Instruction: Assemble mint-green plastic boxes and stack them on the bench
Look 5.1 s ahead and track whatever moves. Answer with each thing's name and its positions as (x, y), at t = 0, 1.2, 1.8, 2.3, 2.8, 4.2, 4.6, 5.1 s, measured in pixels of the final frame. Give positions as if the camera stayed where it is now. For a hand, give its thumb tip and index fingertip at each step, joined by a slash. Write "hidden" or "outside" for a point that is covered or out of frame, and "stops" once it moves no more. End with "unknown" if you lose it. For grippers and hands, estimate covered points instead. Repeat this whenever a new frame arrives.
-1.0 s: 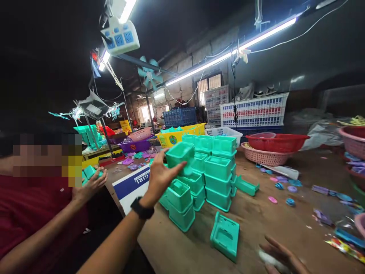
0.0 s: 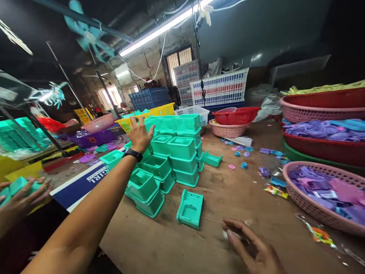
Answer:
mint-green box half with recess: (190, 209) (190, 209) (190, 209) (190, 209) (196, 202) outside outside outside
plain mint-green box half: (212, 159) (229, 178) (232, 199) (235, 226) (236, 239) outside outside outside
left hand: (155, 127)/(147, 120) (198, 234)/(204, 231) unknown

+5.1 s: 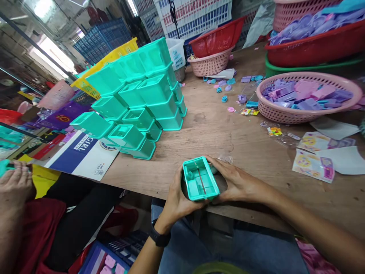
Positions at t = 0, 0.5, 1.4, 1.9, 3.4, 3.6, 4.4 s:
mint-green box half with recess: (193, 181) (194, 181) (192, 188) (194, 184) (204, 181) (206, 181) (192, 190)
plain mint-green box half: (208, 177) (208, 177) (206, 185) (206, 184) (210, 195) (213, 194) (199, 206)
left hand: (208, 201)/(189, 164) (210, 202)/(189, 164) (223, 203)/(184, 171) (215, 196)/(185, 178) (207, 219)/(194, 177) (206, 214)/(195, 179) (208, 215)/(193, 180)
right hand: (212, 204)/(206, 156) (215, 205)/(205, 155) (212, 198)/(206, 163) (217, 194)/(206, 163) unknown

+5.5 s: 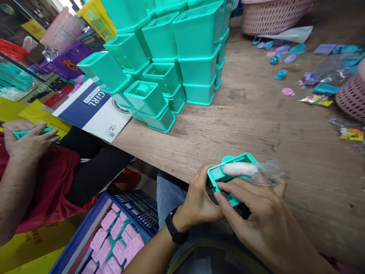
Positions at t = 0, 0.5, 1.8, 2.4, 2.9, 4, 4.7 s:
mint-green box half with recess: (230, 167) (228, 166) (246, 178) (254, 180) (268, 188) (249, 180) (243, 199)
plain mint-green box half: (234, 198) (231, 198) (260, 201) (270, 206) (286, 221) (257, 209) (256, 232)
left hand: (237, 202)/(224, 172) (236, 201)/(223, 169) (245, 220)/(232, 175) (254, 225)/(243, 176) (264, 228)/(253, 187) (249, 224)/(218, 153) (262, 232)/(246, 203)
right hand: (223, 189)/(216, 195) (219, 191)/(216, 197) (318, 203)/(242, 149) (340, 175)/(257, 159) outside/(272, 173) (294, 209)/(257, 148) outside/(238, 163)

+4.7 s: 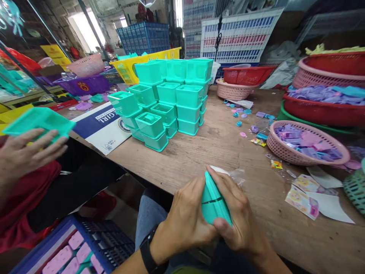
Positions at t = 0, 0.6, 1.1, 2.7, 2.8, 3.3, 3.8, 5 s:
mint-green box half with recess: (210, 191) (207, 193) (203, 189) (219, 208) (218, 208) (213, 206) (225, 198) (217, 201)
plain mint-green box half: (216, 211) (216, 211) (211, 205) (248, 223) (247, 223) (240, 221) (252, 219) (222, 222)
left hand: (221, 216)/(213, 197) (212, 215)/(208, 193) (209, 203)/(208, 187) (211, 181)/(221, 174) (211, 180)/(221, 174) (200, 177)/(215, 170) (204, 175)/(213, 168) (230, 236)/(224, 200)
right hand: (214, 225)/(207, 168) (201, 206)/(199, 171) (202, 192)/(196, 168) (239, 178)/(215, 184) (239, 177)/(215, 184) (236, 176)/(212, 189) (254, 173)/(218, 167) (230, 204)/(213, 177)

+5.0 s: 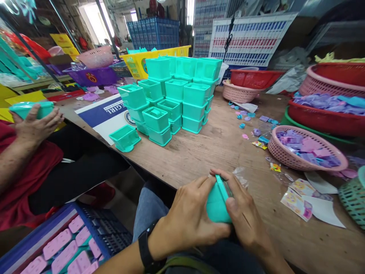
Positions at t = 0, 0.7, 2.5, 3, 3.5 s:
mint-green box half with recess: (217, 194) (222, 186) hidden hidden (202, 108)
plain mint-green box half: (220, 212) (223, 207) hidden hidden (213, 98)
left hand: (226, 226)/(223, 194) (219, 221)/(220, 176) unknown
right hand: (229, 196)/(215, 172) (247, 186)/(224, 173) unknown

